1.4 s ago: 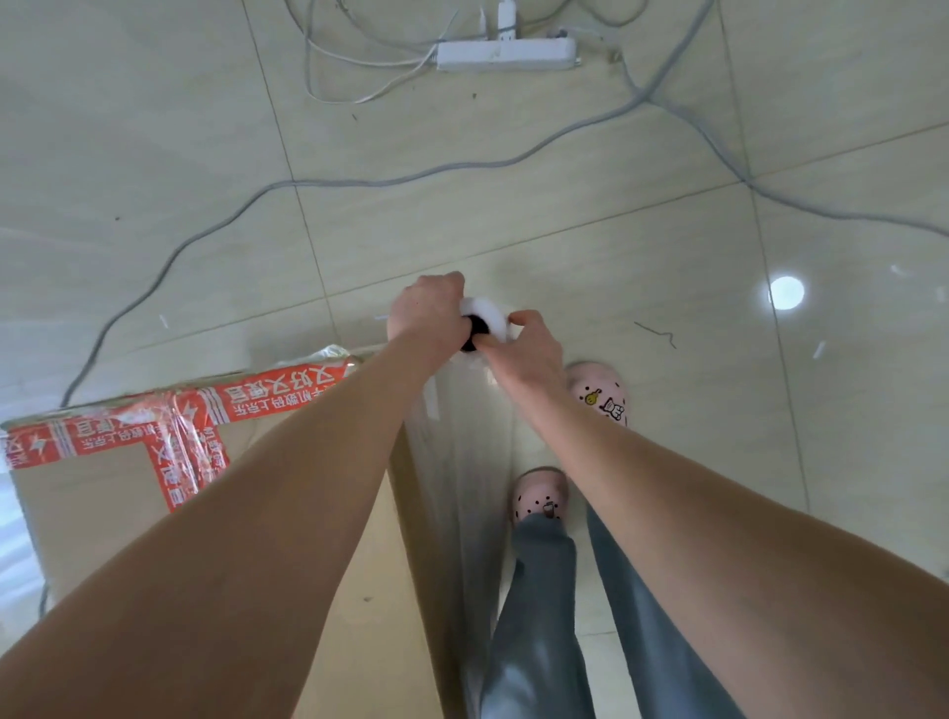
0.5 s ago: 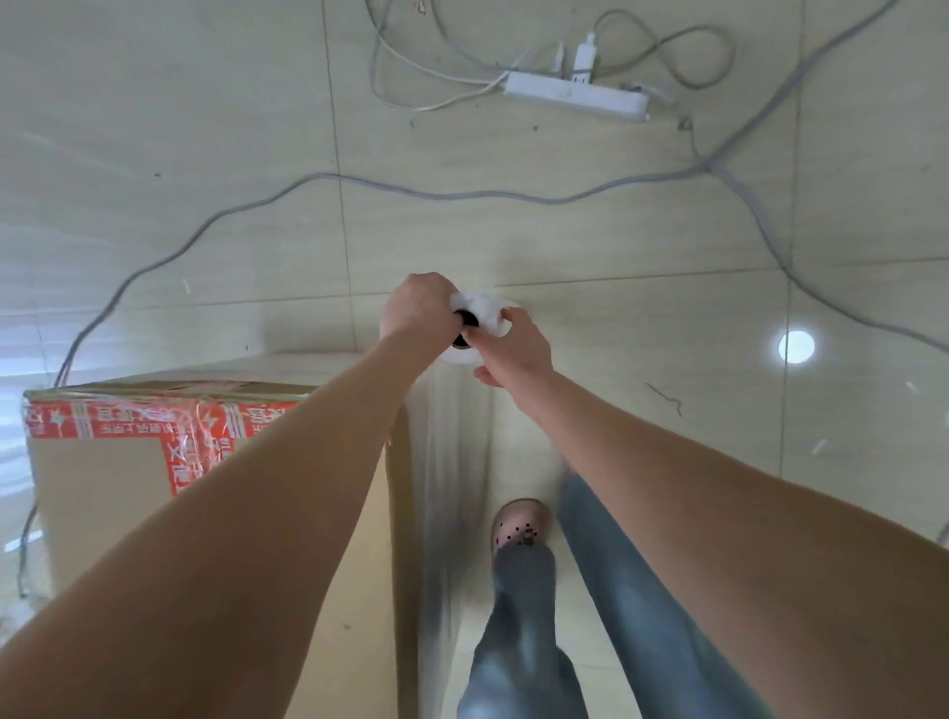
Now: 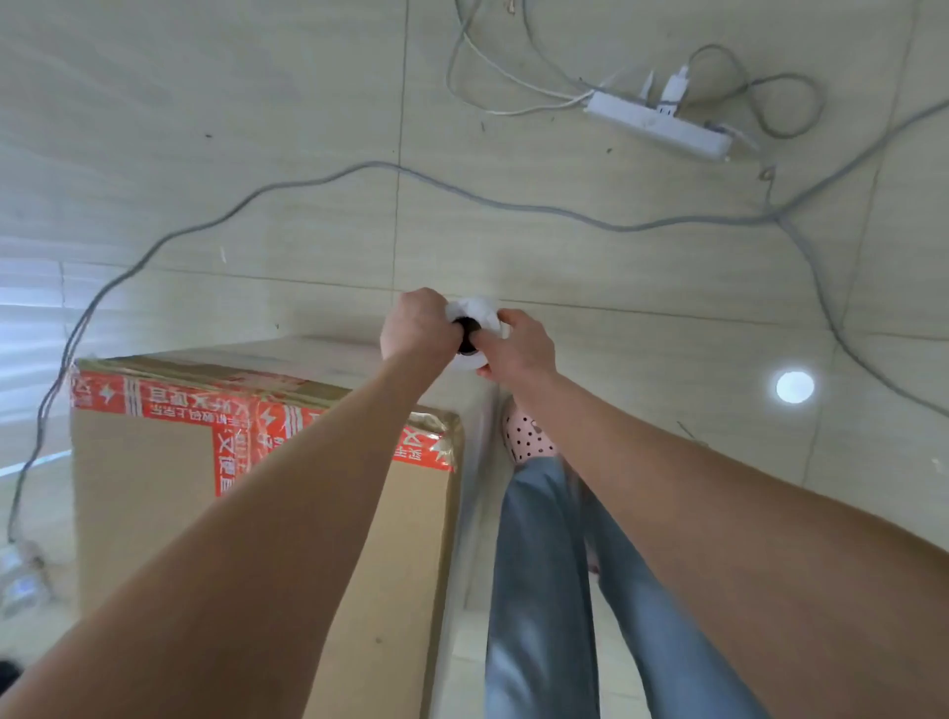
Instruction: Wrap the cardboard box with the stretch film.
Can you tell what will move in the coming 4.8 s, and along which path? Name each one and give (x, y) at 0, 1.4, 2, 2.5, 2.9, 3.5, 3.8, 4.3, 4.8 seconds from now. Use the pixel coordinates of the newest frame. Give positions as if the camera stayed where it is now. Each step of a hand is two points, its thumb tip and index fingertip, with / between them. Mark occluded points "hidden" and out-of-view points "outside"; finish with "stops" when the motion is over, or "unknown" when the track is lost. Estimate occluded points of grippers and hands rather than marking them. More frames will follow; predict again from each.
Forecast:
stretch film roll: (470, 332) (384, 280) (368, 273) (332, 230) (302, 225) (280, 224) (245, 222) (231, 220) (183, 234)
left hand: (442, 328)/(444, 334) (372, 279)/(358, 274) (342, 273)/(348, 269) (313, 229)/(307, 225) (282, 230)/(277, 238) (255, 226)/(248, 216) (225, 231)/(224, 240) (206, 217)/(203, 208) (180, 247)/(177, 262)
right hand: (470, 336)/(484, 315) (393, 274)/(407, 246) (355, 263)/(391, 235) (334, 222)/(333, 207) (306, 210)/(305, 193) (278, 214)/(277, 208) (243, 207)/(241, 197) (224, 206)/(217, 206) (181, 212)/(174, 209)

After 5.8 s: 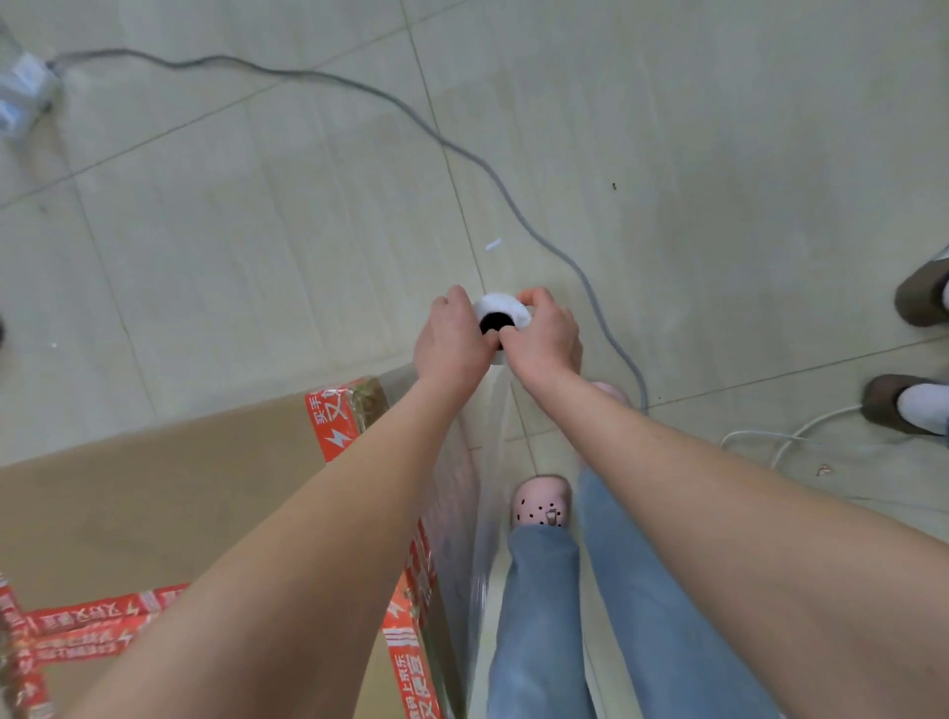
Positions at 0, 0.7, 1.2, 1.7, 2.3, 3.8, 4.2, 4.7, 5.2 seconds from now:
stretch film roll: (498, 325) (451, 280) (438, 280) (412, 270) (330, 260) (287, 237) (275, 231) (213, 258) (204, 248)
left hand: (485, 326)/(463, 311) (432, 281)/(421, 290) (434, 290)/(418, 264) (389, 268)/(393, 270) (312, 262)/(318, 269) (268, 243)/(257, 252) (255, 228)/(251, 216) (201, 272)/(192, 275) (189, 261)/(195, 253)
right hand: (513, 326)/(517, 297) (459, 281)/(470, 259) (449, 287)/(445, 264) (418, 274)/(432, 264) (332, 256)/(333, 241) (281, 228)/(308, 204) (266, 218)/(273, 204) (205, 244)/(218, 225) (187, 233)/(197, 233)

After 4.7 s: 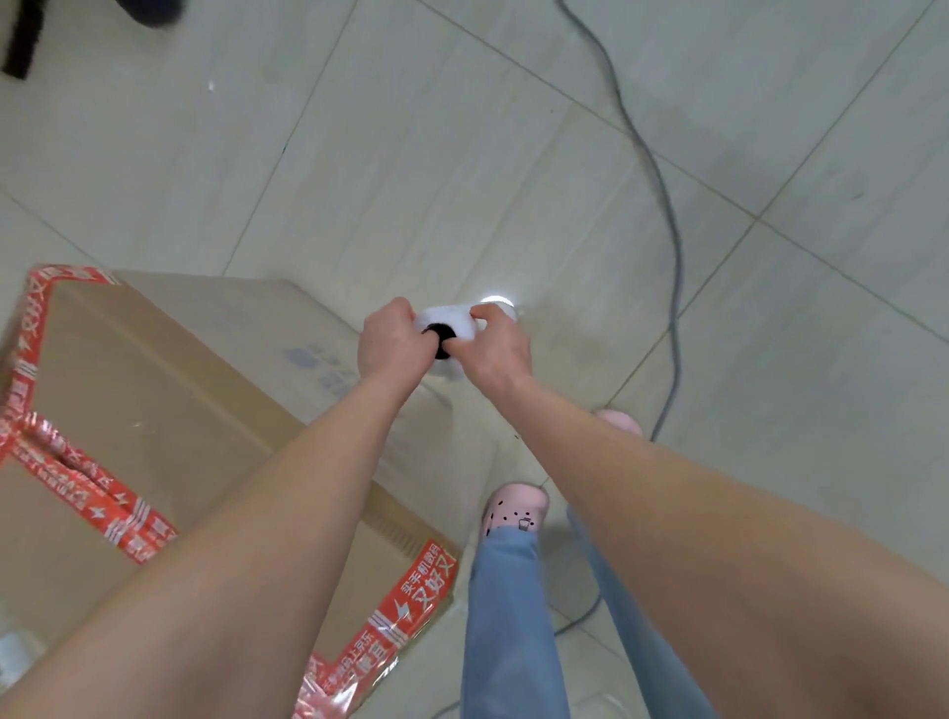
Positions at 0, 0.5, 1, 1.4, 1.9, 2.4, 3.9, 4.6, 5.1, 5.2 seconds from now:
stretch film roll: (443, 338) (444, 317) (377, 276) (354, 266) (296, 247) (294, 237) (175, 208) (153, 200) (95, 219) (91, 225)
left hand: (422, 330)/(414, 332) (423, 315)/(431, 297) (356, 281)/(353, 282) (332, 261)/(336, 244) (281, 253)/(274, 260) (260, 211)/(267, 202) (158, 215)/(158, 234) (129, 207)/(148, 209) (84, 235)/(65, 232) (81, 240)/(58, 238)
right hand: (453, 337)/(472, 306) (447, 308)/(451, 293) (373, 273)/(403, 249) (361, 261)/(348, 262) (305, 243)/(317, 222) (294, 227)/(296, 209) (166, 197)/(189, 187) (133, 202)/(160, 188) (85, 210)/(110, 196) (82, 213)/(105, 199)

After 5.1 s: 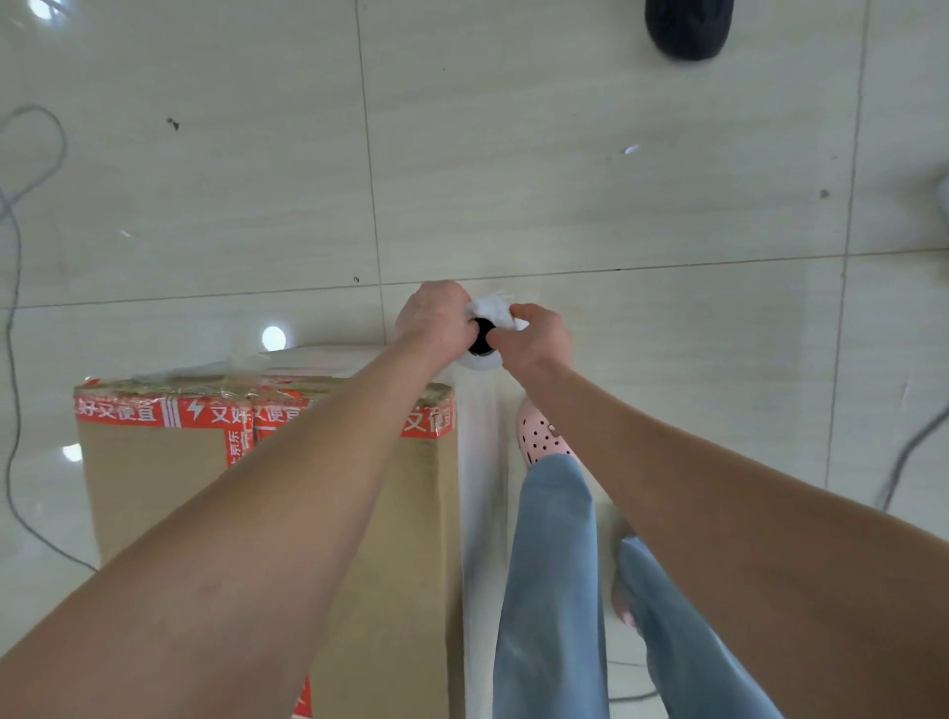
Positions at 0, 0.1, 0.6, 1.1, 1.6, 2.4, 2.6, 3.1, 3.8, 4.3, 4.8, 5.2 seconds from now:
stretch film roll: (485, 332) (476, 330) (433, 315) (443, 297) (410, 267) (406, 207) (410, 200) (337, 194) (309, 187) (248, 219) (220, 229) (193, 248)
left hand: (459, 322)/(458, 330) (451, 321)/(447, 330) (426, 321)/(419, 334) (419, 285)/(408, 282) (396, 259)/(391, 225) (391, 208)/(371, 195) (379, 189)/(381, 182) (330, 205)/(336, 229) (285, 188)/(282, 189) (236, 226)/(228, 229) (210, 240)/(205, 249) (182, 256)/(172, 260)
right hand: (491, 333)/(508, 302) (486, 329)/(501, 298) (447, 307)/(454, 274) (448, 299)/(469, 267) (421, 256)/(422, 228) (411, 199)/(412, 173) (418, 188)/(410, 169) (335, 175)/(341, 159) (302, 167)/(303, 152) (249, 199)/(238, 190) (209, 210)/(212, 195) (185, 230)/(181, 221)

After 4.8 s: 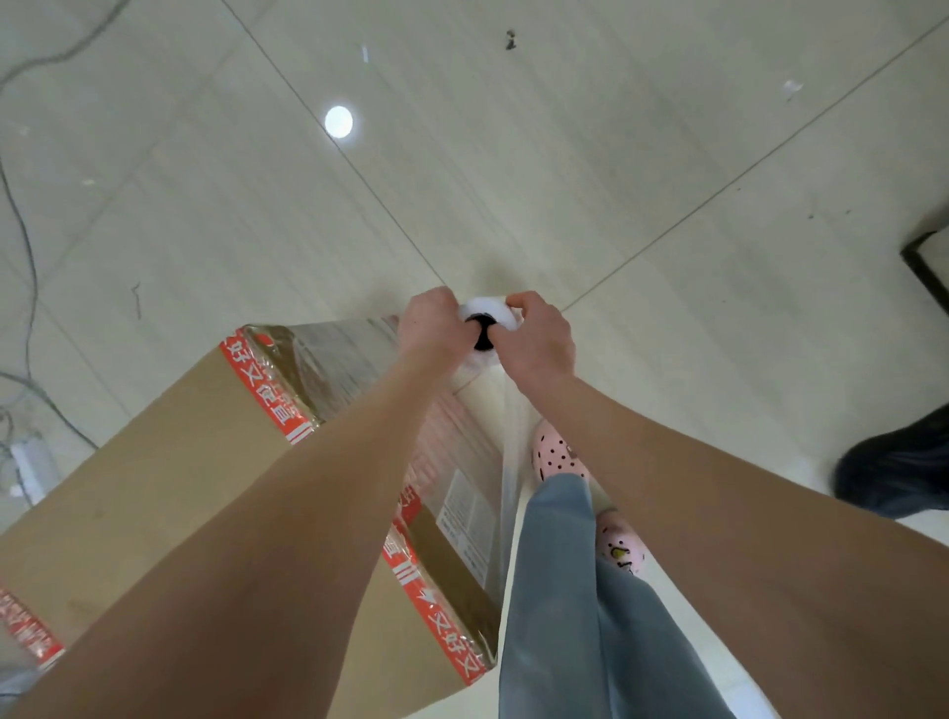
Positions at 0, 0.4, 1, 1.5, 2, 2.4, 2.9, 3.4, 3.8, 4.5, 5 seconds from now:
stretch film roll: (483, 329) (446, 306) (426, 279) (405, 266) (339, 248) (313, 246) (273, 238) (216, 255) (202, 258) (176, 271) (129, 282)
left hand: (465, 318)/(453, 319) (432, 303)/(417, 281) (404, 273)/(390, 273) (385, 257)/(386, 241) (318, 245)/(311, 247) (298, 250)/(295, 250) (249, 244)/(253, 250) (205, 257)/(211, 273) (199, 267)/(206, 285) (155, 280)/(159, 281) (136, 293)/(141, 315)
right hand: (497, 325)/(507, 296) (460, 303)/(461, 271) (437, 274)/(450, 245) (398, 252)/(401, 244) (339, 239)/(341, 213) (304, 230)/(309, 207) (261, 227)/(285, 205) (204, 239)/(221, 220) (193, 244)/(201, 224) (148, 260)/(175, 235) (106, 268)/(115, 264)

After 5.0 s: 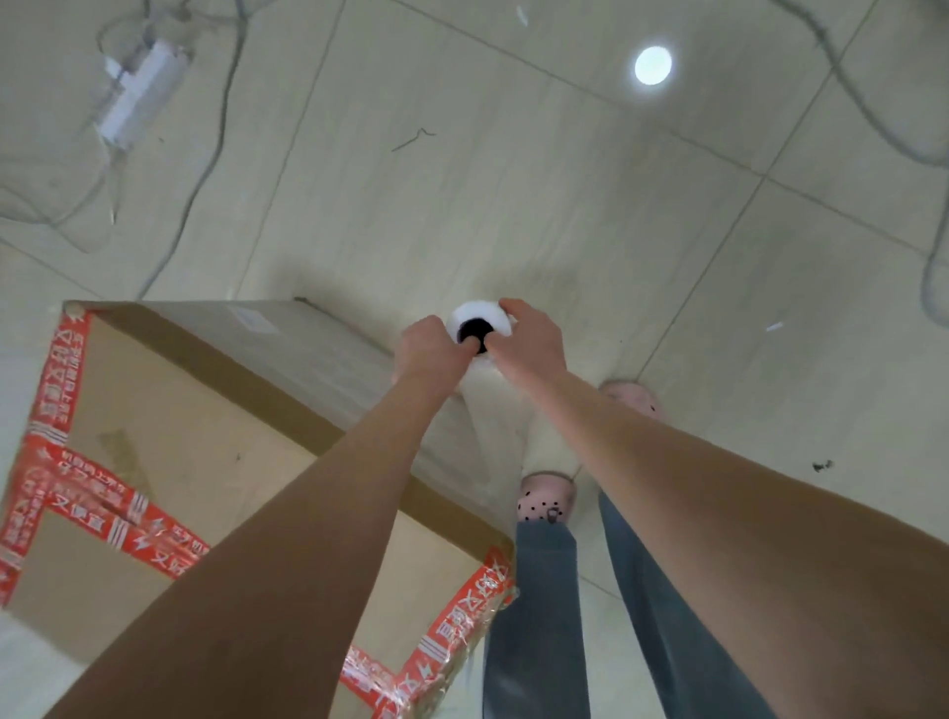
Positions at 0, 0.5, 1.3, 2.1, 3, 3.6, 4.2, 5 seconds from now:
stretch film roll: (477, 334) (450, 324) (407, 284) (338, 265) (266, 235) (234, 230) (196, 243) (154, 245)
left hand: (467, 337)/(444, 342) (426, 318)/(420, 311) (385, 272)/(380, 259) (321, 253)/(323, 222) (259, 244)/(253, 254) (212, 237)/(210, 236) (177, 252)/(172, 227) (133, 248)/(139, 243)
right hand: (487, 331)/(488, 308) (456, 315)/(470, 290) (414, 278)/(408, 283) (344, 260)/(344, 261) (262, 217)/(267, 209) (226, 223)/(240, 201) (190, 241)/(188, 242) (135, 243)/(160, 218)

